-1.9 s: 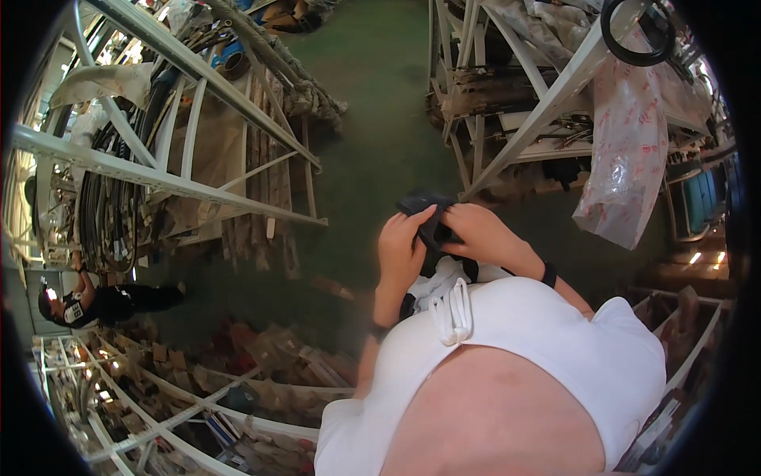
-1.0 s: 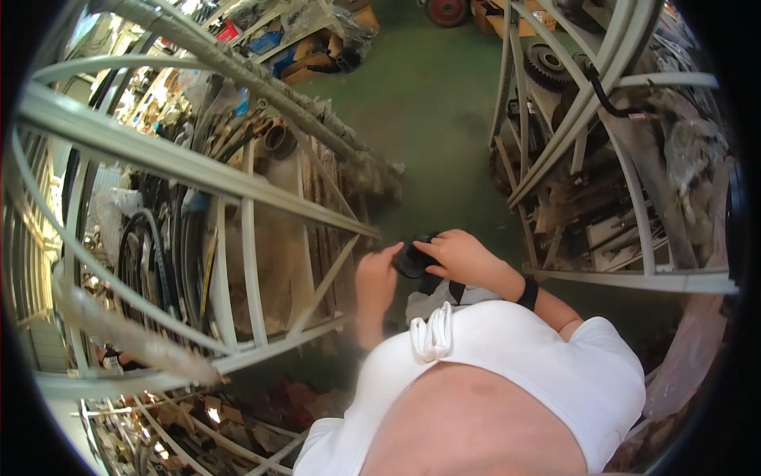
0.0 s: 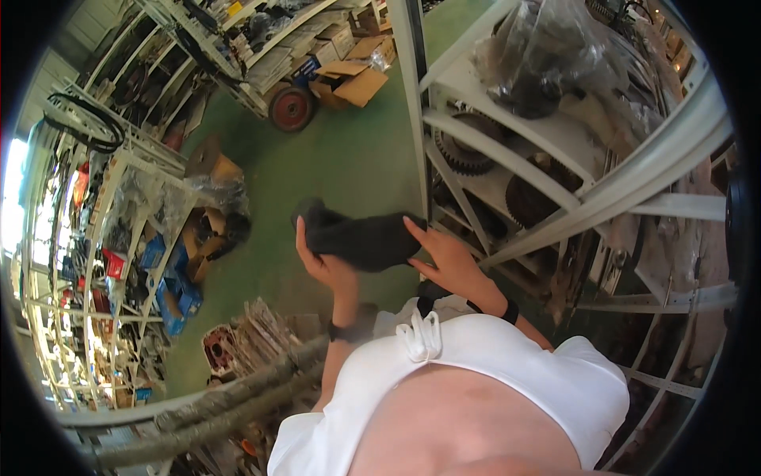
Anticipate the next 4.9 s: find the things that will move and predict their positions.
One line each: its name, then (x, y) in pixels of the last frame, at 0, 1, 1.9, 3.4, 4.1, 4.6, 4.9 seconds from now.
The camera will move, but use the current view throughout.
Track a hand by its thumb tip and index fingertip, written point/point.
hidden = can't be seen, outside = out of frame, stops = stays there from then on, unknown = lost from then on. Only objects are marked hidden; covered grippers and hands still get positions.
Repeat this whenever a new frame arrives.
black cloth: (363, 240) (472, 130) (512, 90) (503, 91) (480, 138) (486, 114) (499, 101)
left hand: (313, 243)/(296, 223) (488, 146)/(501, 98) (511, 105)/(532, 95) (503, 99)/(520, 99) (466, 149)/(489, 147) (485, 119)/(506, 111) (499, 104)/(517, 98)
right hand: (414, 267)/(406, 220) (448, 174)/(487, 163) (497, 92)/(527, 91) (497, 86)/(524, 101) (466, 143)/(488, 151) (471, 120)/(495, 114) (483, 112)/(506, 96)

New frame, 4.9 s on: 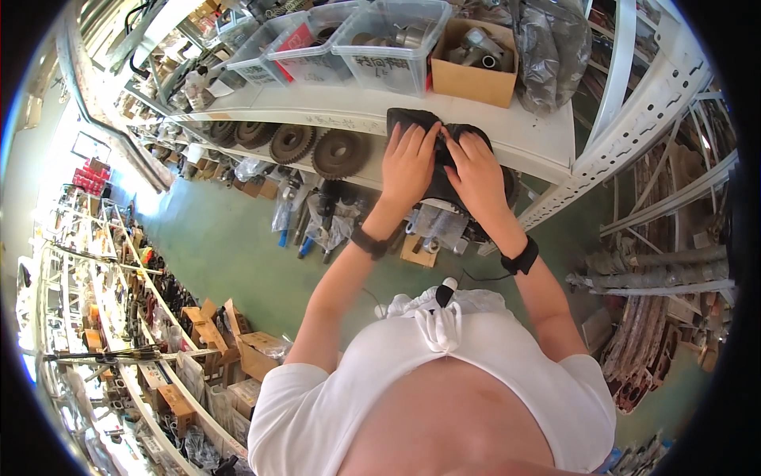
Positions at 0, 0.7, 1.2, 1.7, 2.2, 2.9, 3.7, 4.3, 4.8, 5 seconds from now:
black cloth: (439, 149) (409, 146) (306, 125) (325, 124) (506, 153) (331, 121) (398, 142) (510, 175) (403, 215) (324, 223)
left hand: (432, 153)/(436, 125) (400, 143)/(400, 126) (299, 123)/(298, 111) (326, 122)/(327, 108) (522, 165)/(525, 143) (328, 123)/(319, 110) (390, 131)/(387, 121) (528, 187)/(531, 163) (400, 222)/(390, 189) (329, 221)/(311, 207)
right hand: (452, 170)/(447, 134) (423, 162)/(412, 128) (317, 139)/(303, 105) (338, 134)/(335, 111) (521, 186)/(540, 164) (329, 132)/(327, 105) (407, 151)/(405, 125) (537, 184)/(547, 172) (409, 223)/(387, 198) (328, 237)/(300, 219)

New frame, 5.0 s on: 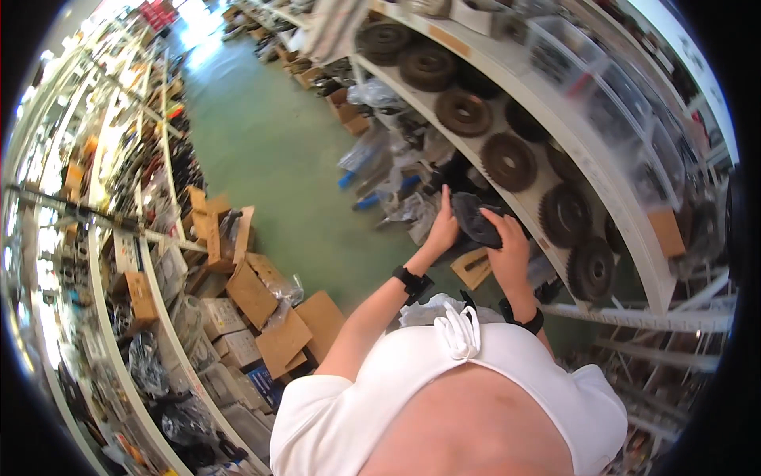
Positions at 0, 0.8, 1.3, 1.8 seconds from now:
black cloth: (474, 220) (283, 173) (261, 128) (235, 82)
left hand: (462, 214)/(447, 187) (290, 182)/(280, 174) (266, 120)/(258, 114) (237, 80)/(235, 72)
right hand: (490, 244)/(485, 214) (286, 165)/(274, 143) (261, 110)/(257, 104) (238, 89)/(239, 83)

